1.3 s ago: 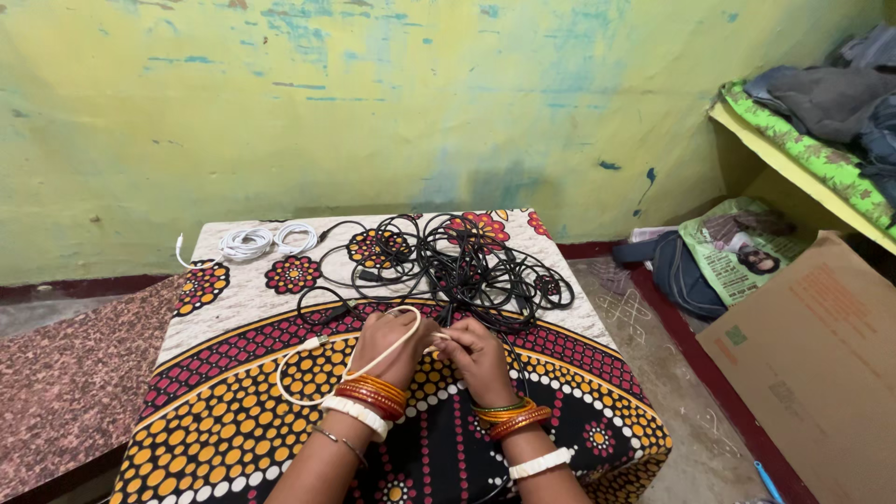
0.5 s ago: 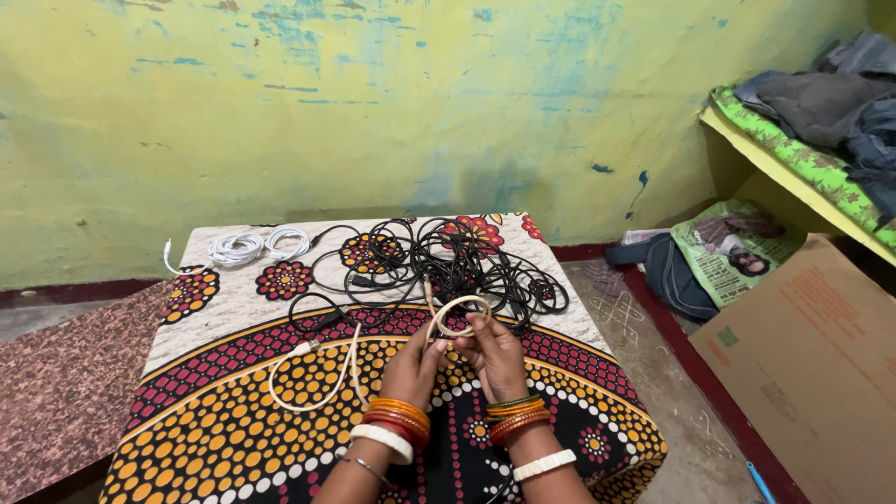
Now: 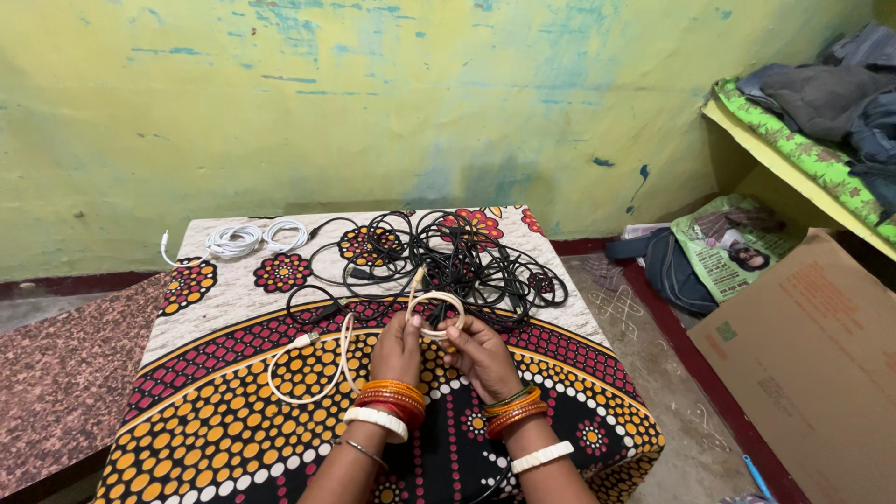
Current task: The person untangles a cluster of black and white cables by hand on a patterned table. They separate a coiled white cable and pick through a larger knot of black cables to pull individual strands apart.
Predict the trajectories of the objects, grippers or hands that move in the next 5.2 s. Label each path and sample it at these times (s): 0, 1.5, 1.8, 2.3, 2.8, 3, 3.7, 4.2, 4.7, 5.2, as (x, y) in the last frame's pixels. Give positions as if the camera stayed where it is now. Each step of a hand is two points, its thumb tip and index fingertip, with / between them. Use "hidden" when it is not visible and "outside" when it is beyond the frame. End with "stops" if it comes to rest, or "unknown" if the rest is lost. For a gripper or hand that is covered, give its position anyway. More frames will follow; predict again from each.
cream USB cable: (431, 318) (428, 324) (408, 328) (424, 337) (427, 342) (442, 318) (466, 304) (447, 308) (437, 328) (455, 309)
left hand: (415, 316)/(420, 331) (410, 312)/(422, 313) (389, 307)/(391, 303) (407, 319)/(412, 318) (413, 324)/(421, 315) (396, 322)/(395, 315) (450, 331)/(451, 327) (418, 309)/(425, 316) (412, 325)/(412, 322) (430, 319)/(446, 312)
right hand: (454, 328)/(446, 326) (457, 326)/(439, 330) (457, 322)/(452, 318) (446, 334)/(447, 319) (435, 339)/(428, 343) (462, 320)/(450, 323) (481, 317)/(465, 319) (456, 328)/(449, 325) (450, 328)/(441, 329) (477, 317)/(463, 318)

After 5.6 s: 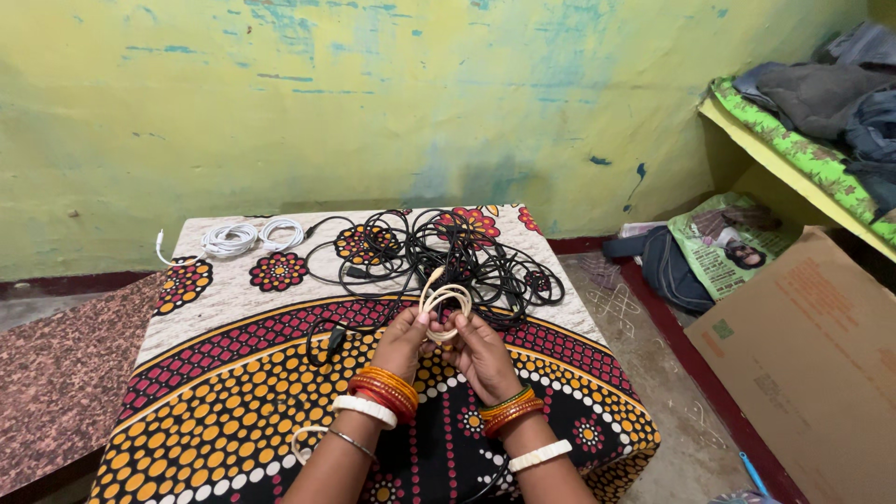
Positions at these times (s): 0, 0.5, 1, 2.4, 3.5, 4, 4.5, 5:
cream USB cable: (445, 309) (432, 289) (393, 280) (410, 346) (401, 339) (411, 349) (416, 348) (420, 353)
left hand: (424, 314)/(435, 317) (409, 290)/(417, 298) (369, 277)/(381, 282) (383, 316)/(388, 337) (371, 313)/(385, 328) (392, 326)/(400, 344) (394, 326)/(403, 343) (404, 330)/(414, 346)
right hand: (465, 318)/(450, 320) (434, 347)/(419, 331) (445, 357)/(439, 360) (469, 313)/(456, 310) (432, 338)/(428, 333) (417, 354)/(428, 351) (427, 337)/(432, 334) (424, 341)/(436, 336)

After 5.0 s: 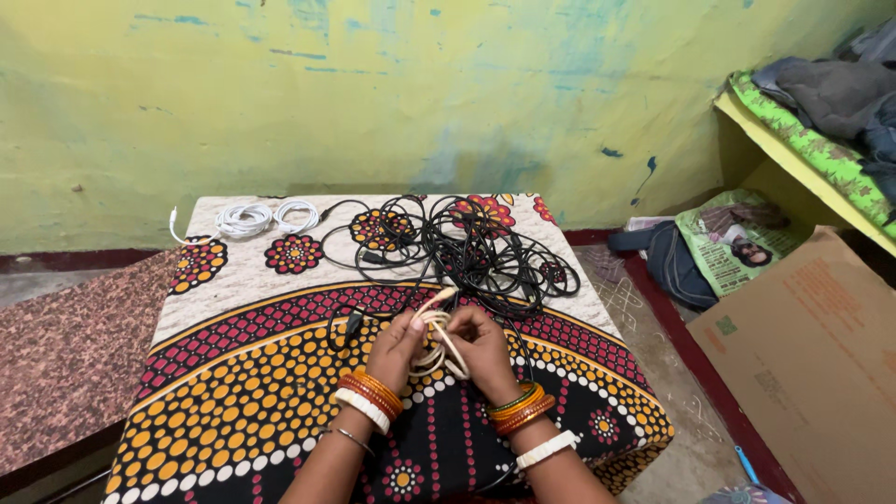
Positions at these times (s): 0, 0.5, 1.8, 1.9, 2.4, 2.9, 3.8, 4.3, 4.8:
cream USB cable: (434, 343) (445, 341) (397, 316) (402, 317) (416, 334) (430, 339) (433, 344) stops
left hand: (419, 320)/(428, 336) (436, 333)/(446, 342) (360, 300)/(376, 313) (359, 304)/(378, 317) (389, 308)/(399, 327) (407, 313)/(412, 332) (421, 312)/(426, 330) (436, 332)/(435, 334) (437, 329)/(443, 325)
right hand: (438, 331)/(450, 327) (447, 325)/(438, 315) (484, 300)/(471, 308) (499, 298)/(488, 305) (472, 312)/(471, 297) (468, 306)/(457, 297) (449, 332)/(442, 330) (444, 341)/(451, 327) (444, 331)/(441, 313)

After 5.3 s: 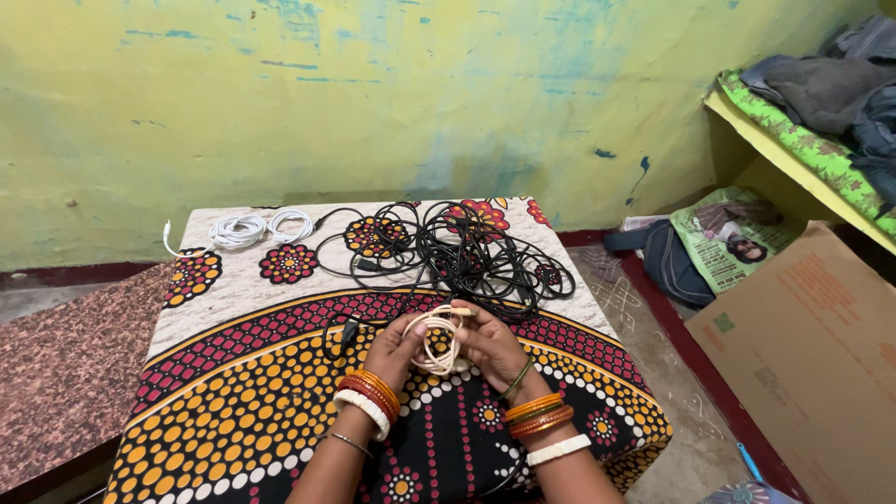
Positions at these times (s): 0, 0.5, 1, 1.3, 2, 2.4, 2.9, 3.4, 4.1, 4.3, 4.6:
left hand: (424, 324)/(435, 321) (420, 323)/(430, 328) (423, 323)/(434, 330) (422, 326)/(433, 335) (425, 331)/(436, 341) (422, 326)/(430, 337) (431, 316)/(436, 327) (438, 320)/(444, 332) (422, 313)/(428, 328) (423, 313)/(423, 342) (425, 315)/(423, 339)
right hand: (460, 330)/(453, 306) (472, 317)/(463, 302) (470, 318)/(465, 300) (468, 323)/(467, 301) (460, 320)/(454, 307) (461, 322)/(452, 309) (470, 318)/(469, 320) (503, 311)/(500, 312) (461, 323)/(463, 313) (471, 318)/(472, 322) (508, 306)/(498, 302)

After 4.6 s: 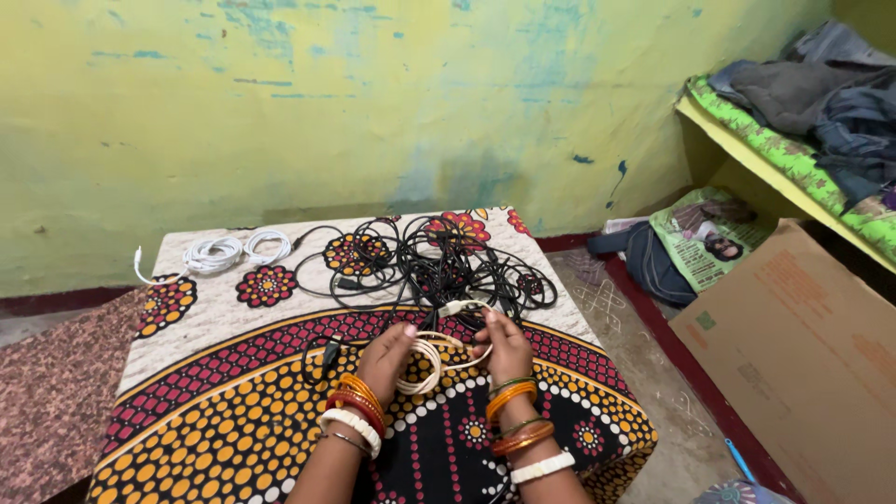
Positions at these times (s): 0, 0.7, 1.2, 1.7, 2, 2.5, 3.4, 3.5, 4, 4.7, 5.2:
cream USB cable: (426, 360) (426, 355) (428, 333) (422, 338) (424, 341) (420, 335) (413, 339) (410, 337) (394, 329) (421, 344) (406, 341)
left hand: (410, 328)/(409, 352) (424, 337)/(429, 340) (405, 326)/(404, 317) (391, 320)/(404, 334) (398, 323)/(408, 334) (390, 318)/(402, 329) (382, 315)/(395, 330) (378, 314)/(393, 328) (353, 308)/(373, 314) (401, 324)/(409, 329) (391, 319)/(397, 324)
right hand: (493, 314)/(483, 311) (430, 327)/(433, 317) (441, 330)/(438, 323) (463, 322)/(450, 317) (466, 318)/(453, 309) (463, 315)/(448, 306) (471, 330)/(461, 318) (472, 330)/(460, 321) (459, 341)/(449, 340) (460, 316)/(446, 305) (431, 330)/(420, 319)

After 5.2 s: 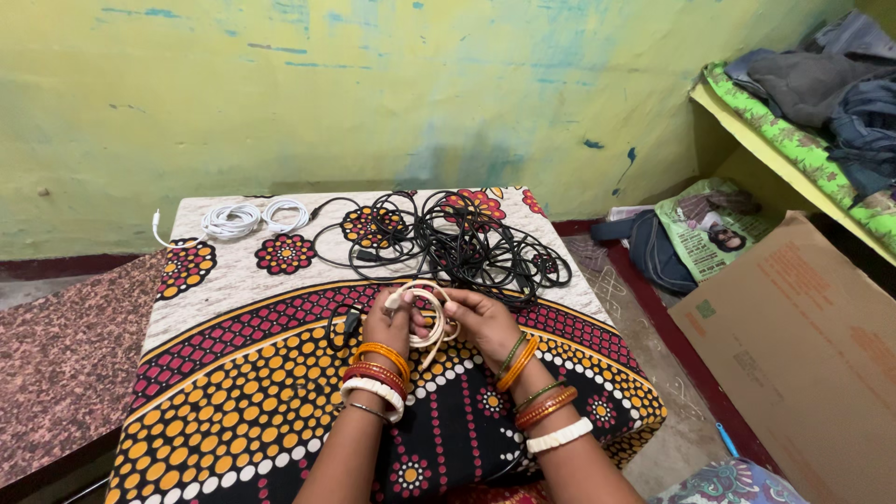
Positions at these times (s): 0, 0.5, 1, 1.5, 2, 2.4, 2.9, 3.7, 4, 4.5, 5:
cream USB cable: (423, 315) (415, 316) (410, 313) (415, 321) (420, 314) (430, 326) (422, 314) (407, 320) (403, 309) stops
left hand: (409, 293)/(414, 298) (410, 293)/(415, 295) (407, 291)/(414, 298) (416, 297)/(426, 309) (420, 303)/(420, 294) (434, 317)/(435, 308) (400, 298)/(409, 306) (387, 300)/(403, 299) (376, 295)/(397, 298) (392, 298)/(398, 296) (398, 307)/(395, 298)
right hand: (449, 304)/(437, 293) (441, 305)/(430, 297) (424, 309)/(431, 295) (421, 322)/(419, 310) (427, 318)/(423, 298) (439, 301)/(426, 298) (465, 285)/(459, 289) (421, 314)/(403, 308) (403, 333)/(399, 319) (418, 319)/(422, 309) (413, 325)/(432, 293)

